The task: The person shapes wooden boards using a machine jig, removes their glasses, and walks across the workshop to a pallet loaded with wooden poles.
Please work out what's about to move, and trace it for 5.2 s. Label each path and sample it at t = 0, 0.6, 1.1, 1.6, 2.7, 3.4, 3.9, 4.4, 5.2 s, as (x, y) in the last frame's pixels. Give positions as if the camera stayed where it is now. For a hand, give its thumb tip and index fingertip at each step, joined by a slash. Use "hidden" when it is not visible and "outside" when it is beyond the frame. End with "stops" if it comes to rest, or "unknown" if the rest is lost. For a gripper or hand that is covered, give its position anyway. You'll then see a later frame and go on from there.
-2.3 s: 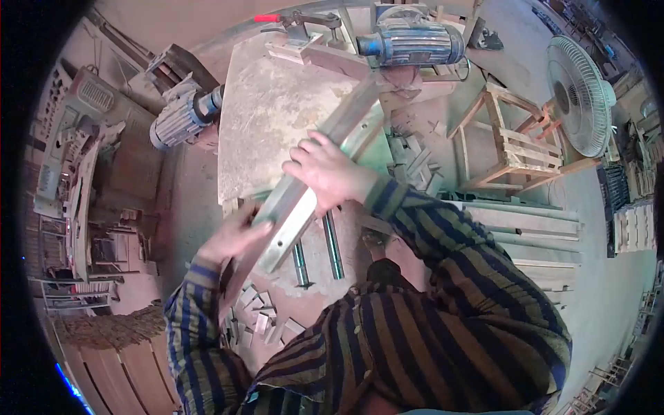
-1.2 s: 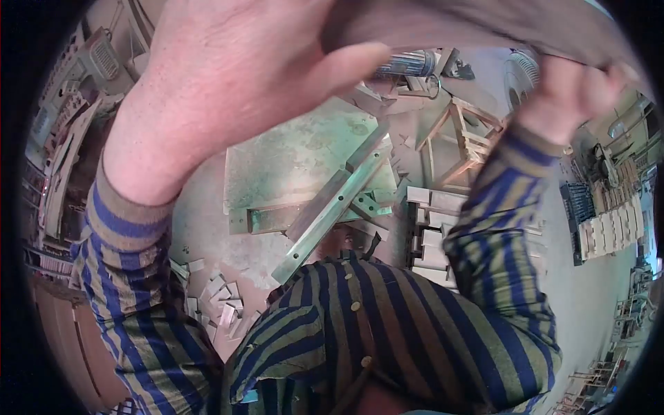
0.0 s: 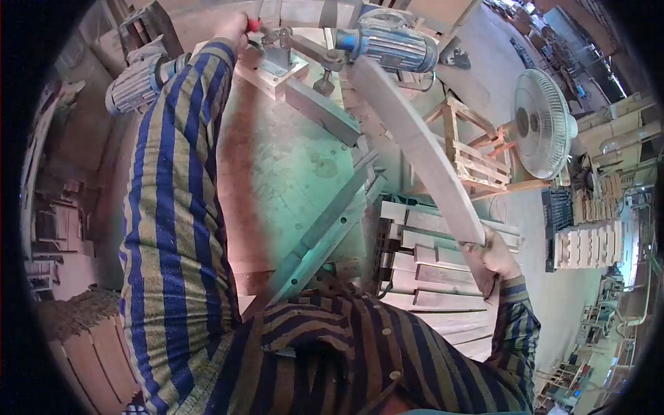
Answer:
long wooden board with a dark knot: (441, 182) (431, 181) (423, 180) (419, 179) (429, 164) (435, 156) (434, 153) (451, 192) (296, 277)
sliding jig table with wooden fences: (290, 182) (290, 182) (290, 182) (290, 182) (256, 169) (249, 154) (249, 141) (235, 121) (216, 210)

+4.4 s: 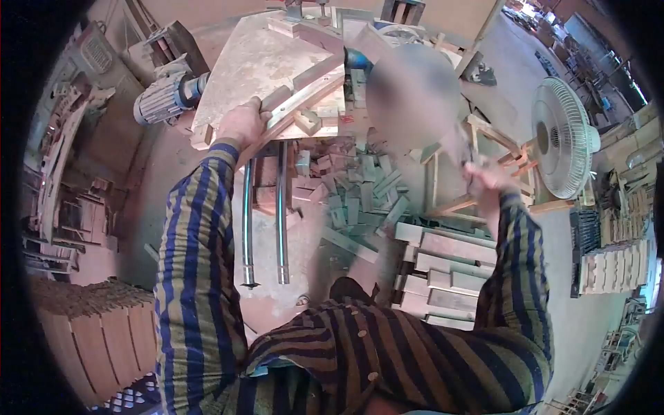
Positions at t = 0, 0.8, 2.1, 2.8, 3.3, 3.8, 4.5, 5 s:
long wooden board with a dark knot: (451, 135) (302, 166) (317, 161) (447, 223) (451, 238) (335, 92) (435, 136) (432, 129)
sliding jig table with wooden fences: (272, 73) (244, 148) (311, 132) stops
toggle clamp with red handle: (296, 6) (296, 6) (296, 6) (296, 6) (296, 6) (296, 6) (296, 6) (305, 16)
short cut wooden piece: (327, 31) (327, 31) (310, 62) (523, 381) hidden hidden hidden hidden
left hand: (268, 113)/(256, 110) (231, 244)/(218, 236) (257, 12)/(249, 8) (379, 194)/(389, 200) (388, 226)/(398, 201) (339, 107)/(337, 95) (281, 12)/(275, 10) unknown
right hand: (466, 167)/(464, 166) (268, 147)/(274, 132) (365, 70)/(366, 79) (519, 386)/(510, 383) (556, 374)/(574, 368) (390, 229)/(408, 179) (447, 191)/(448, 183) unknown

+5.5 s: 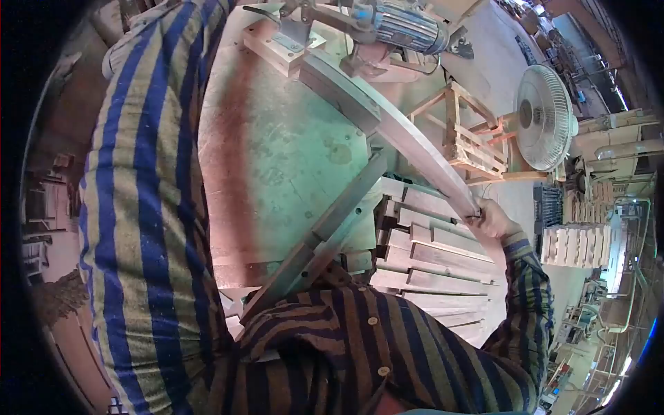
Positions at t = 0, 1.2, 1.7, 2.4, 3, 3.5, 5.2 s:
long wooden board with a dark knot: (436, 166) (441, 163) (443, 165) (449, 180) (472, 209) (404, 219) (311, 243)
sliding jig table with wooden fences: (285, 161) (264, 138) (255, 140) (242, 134) (242, 103) (251, 103) (275, 158)
toggle clamp with red handle: (301, 16) outside stops
short cut wooden piece: hidden hidden hidden hidden (348, 51) (348, 51) (357, 96)
left hand: outside (297, 263)/(307, 236) (304, 275)/(301, 256) (265, 294)/(245, 288) (253, 242)/(230, 233) (263, 223)/(241, 219) (235, 149)/(245, 92)
right hand: (471, 220)/(460, 203) (483, 236)/(487, 226) (484, 231)/(489, 220) (482, 228)/(490, 212) (481, 224)/(485, 208) (436, 216)/(438, 203) (378, 96)/(374, 102)

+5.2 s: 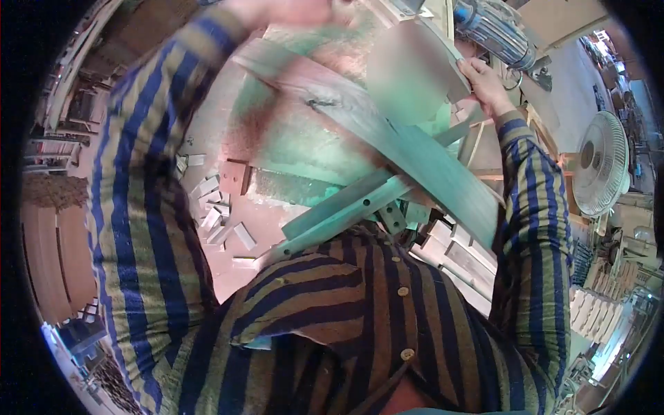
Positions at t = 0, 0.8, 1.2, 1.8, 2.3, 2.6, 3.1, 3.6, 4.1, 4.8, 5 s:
long wooden board with a dark knot: (384, 135) (471, 99) (507, 107) (347, 84) (475, 143) (522, 143) (478, 102) (481, 106) (484, 110) (505, 133) (508, 130)
sliding jig table with wooden fences: (316, 119) (316, 119) (316, 119) (316, 119) (316, 119) (316, 119) (316, 119) (316, 119) (316, 119) (398, 66) (401, 59)
short cut wooden piece: (444, 50) (554, 287) (488, 354) hidden hidden hidden hidden hidden hidden hidden hidden
left hand: (350, 36)/(370, 2) (364, 49)/(367, 32) (407, 52)/(409, 45) (415, 152)/(420, 129) (442, 84)/(456, 54) outside outside unknown
right hand: (459, 61)/(454, 67) (556, 272)/(549, 268) (481, 358)/(479, 353) (444, 229)/(475, 188) (488, 222)/(499, 214) (527, 209)/(538, 206) (508, 160)/(521, 156) unknown

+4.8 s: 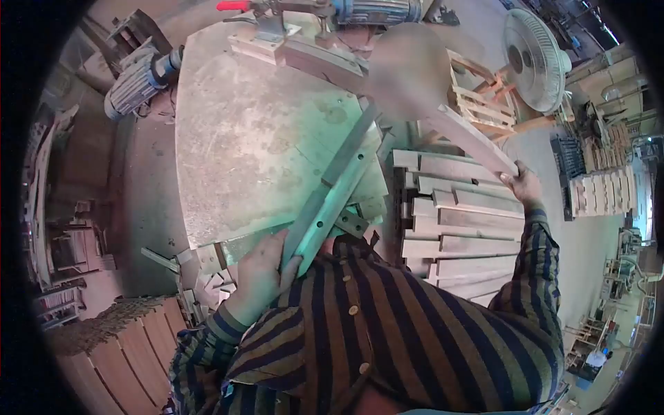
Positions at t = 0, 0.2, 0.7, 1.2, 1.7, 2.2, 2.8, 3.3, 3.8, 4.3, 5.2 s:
long wooden board with a dark knot: (431, 112) (432, 107) (429, 90) (422, 78) (390, 97) (303, 158) (322, 196) (323, 165) (346, 104) (284, 120) (272, 215)
sliding jig table with wooden fences: (270, 140) (268, 129) (256, 103) (243, 77) (238, 82) (237, 186) (252, 198) stops
toggle clamp with red handle: (268, 10) (268, 10) (268, 10) (268, 10) (268, 10) (268, 10) (244, 33) (242, 29) (240, 24) stops
short cut wooden piece: hidden hidden hidden hidden hidden (282, 78) (316, 87) (441, 137) (498, 342) hidden hidden
left hand: (296, 258)/(287, 229) (296, 246)/(289, 217) (272, 193)/(267, 172) (248, 148)/(239, 138) (241, 142)/(228, 143) (271, 271)/(254, 260) (220, 8)/(228, 9) (238, 174)/(253, 104) (263, 112)/(265, 95) (226, 169)/(209, 164) (274, 235)/(259, 233)
right hand: (502, 175)/(512, 165) (498, 166)/(507, 156) (481, 131)/(490, 122) (471, 115)/(480, 103) (458, 153)/(459, 150) (365, 153)/(363, 153) (326, 87)/(329, 90) (464, 160)/(440, 161) (507, 341)/(498, 334) (492, 233)/(496, 218) (277, 320)/(240, 316)

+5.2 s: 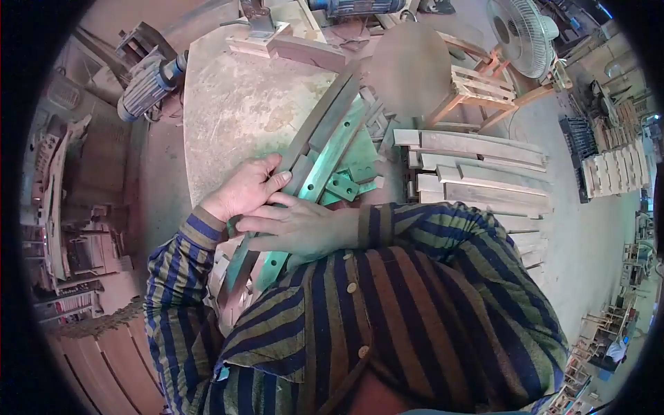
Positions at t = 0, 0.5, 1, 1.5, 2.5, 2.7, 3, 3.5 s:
long wooden board with a dark knot: (285, 171) (307, 155) (296, 134) (287, 98) (265, 79) (270, 90) (270, 114) (247, 135)
sliding jig table with wooden fences: (265, 124) (259, 126) (263, 119) (258, 95) (249, 74) (251, 80) (247, 81) (269, 106)
left hand: (286, 173)/(273, 174) (311, 188)/(282, 173) (301, 155)/(285, 148) (283, 124)/(278, 119) (269, 103)/(250, 98) (275, 114)/(255, 105) (270, 121)/(255, 120) (241, 131)/(231, 138)
right hand: (287, 256)/(252, 246) (280, 248)/(249, 245) (285, 232)/(252, 206) (265, 190)/(246, 164) (243, 174)/(233, 149) (249, 189)/(242, 165) (244, 220)/(226, 186) (290, 191)/(286, 146)

